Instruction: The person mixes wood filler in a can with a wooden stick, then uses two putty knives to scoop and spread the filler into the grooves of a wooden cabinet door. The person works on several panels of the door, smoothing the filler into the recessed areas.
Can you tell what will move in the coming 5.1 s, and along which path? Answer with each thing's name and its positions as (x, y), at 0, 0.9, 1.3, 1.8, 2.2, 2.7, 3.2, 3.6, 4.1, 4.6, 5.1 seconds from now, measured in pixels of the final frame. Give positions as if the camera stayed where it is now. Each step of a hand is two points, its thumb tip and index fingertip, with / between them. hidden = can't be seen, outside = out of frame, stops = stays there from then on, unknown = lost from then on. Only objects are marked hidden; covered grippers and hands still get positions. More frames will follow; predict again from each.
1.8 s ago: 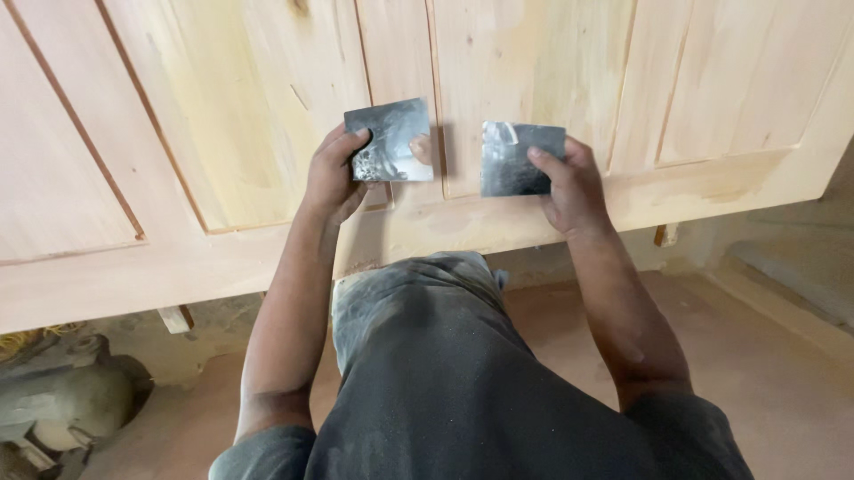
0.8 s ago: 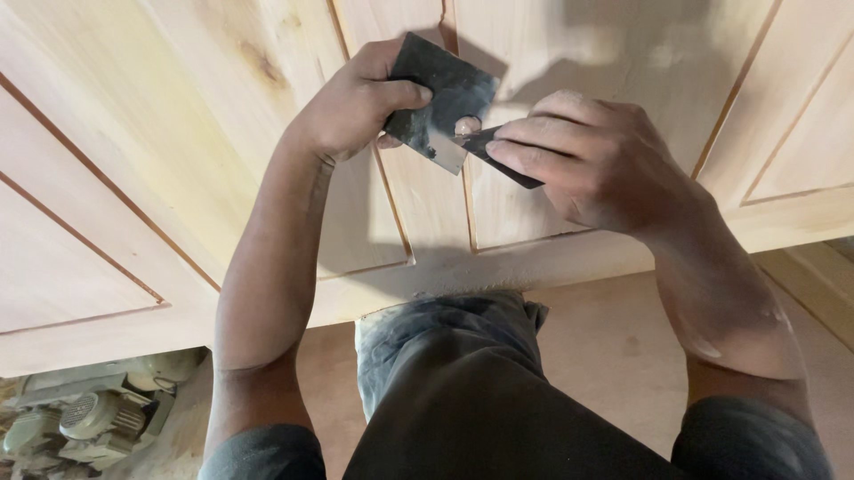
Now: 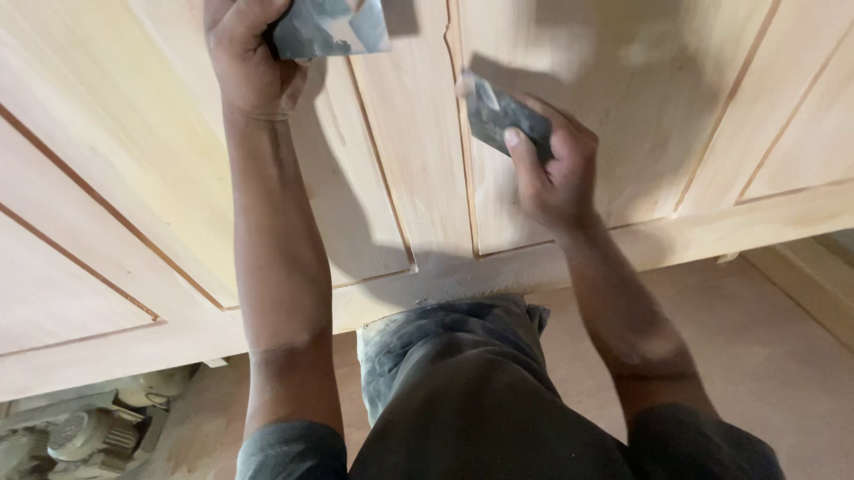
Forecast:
metal putty knife with filler blob: (334, 24) (308, 37) (311, 38) (314, 39) (308, 36) (337, 31) (407, 43) (412, 48) outside (322, 12) (326, 14)
dark metal putty knife: (503, 117) (482, 71) (475, 70) (452, 80) (416, 82) (457, 129) (490, 99) (454, 106) (477, 107) (488, 83) (477, 80)
left hand: outside (258, 7)/outside (261, 7)/outside (265, 7)/outside (260, 8)/outside (301, 16)/outside (386, 46)/outside (393, 52)/(421, 12) outside outside outside
right hand: (515, 127)/(510, 98) (487, 83)/(485, 50) (481, 82)/(482, 49) (444, 97)/(457, 51) (396, 116)/(417, 61) (461, 134)/(454, 115) (513, 104)/(504, 87) (485, 118)/(454, 98) (488, 119)/(484, 96) (496, 96)/(494, 66) (480, 97)/(482, 66)

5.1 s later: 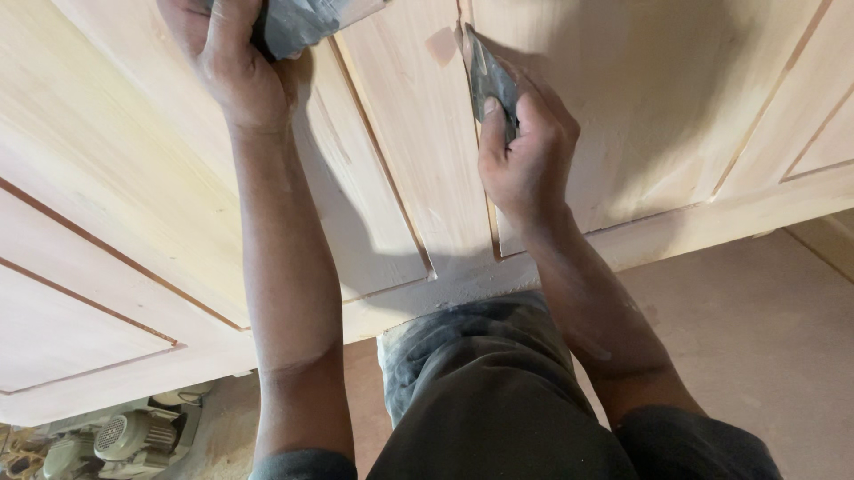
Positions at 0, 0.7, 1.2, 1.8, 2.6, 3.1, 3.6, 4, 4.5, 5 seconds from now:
metal putty knife with filler blob: (314, 23) (304, 22) (303, 19) (303, 25) (304, 23) (303, 24) (300, 25) (290, 22) (268, 15) (273, 21)
dark metal putty knife: (490, 83) (422, 100) (473, 108) (489, 86) (491, 61) (465, 66) (411, 81) (405, 93) (494, 121) (492, 112)
right hand: (494, 101)/(495, 68) (393, 134)/(426, 84) (485, 120)/(475, 101) (508, 96)/(502, 95) (512, 71)/(508, 72) (473, 90)/(473, 55) (397, 123)/(414, 71) (389, 140)/(396, 97) (496, 132)/(494, 119) (500, 122)/(497, 120)

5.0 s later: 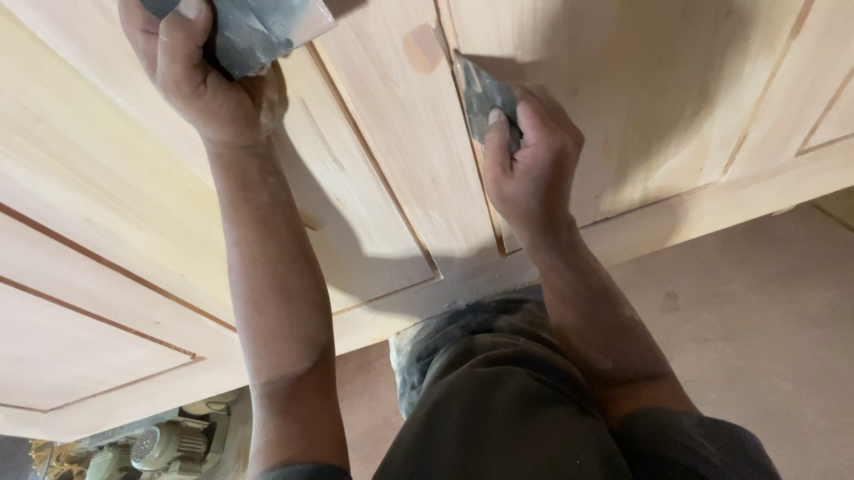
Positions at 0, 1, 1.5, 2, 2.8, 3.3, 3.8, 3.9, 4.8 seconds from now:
metal putty knife with filler blob: (259, 29) (251, 28) (263, 162) (251, 212) (251, 212) hidden hidden hidden hidden
dark metal putty knife: (486, 103) (492, 175) (451, 200) (360, 186) (360, 186) (360, 186) hidden hidden hidden
left hand: (195, 9)/outside outside (260, 154)/(233, 120) (237, 179)/(175, 197) (320, 376)/(309, 371) (273, 441)/(279, 432) (168, 436)/(138, 438) (154, 419)/(147, 414) outside
right hand: (499, 112)/(496, 110) (514, 156)/(511, 138) (466, 165)/(468, 146) (396, 198)/(391, 202) (291, 371)/(295, 361) (257, 396)/(264, 391) outside outside outside

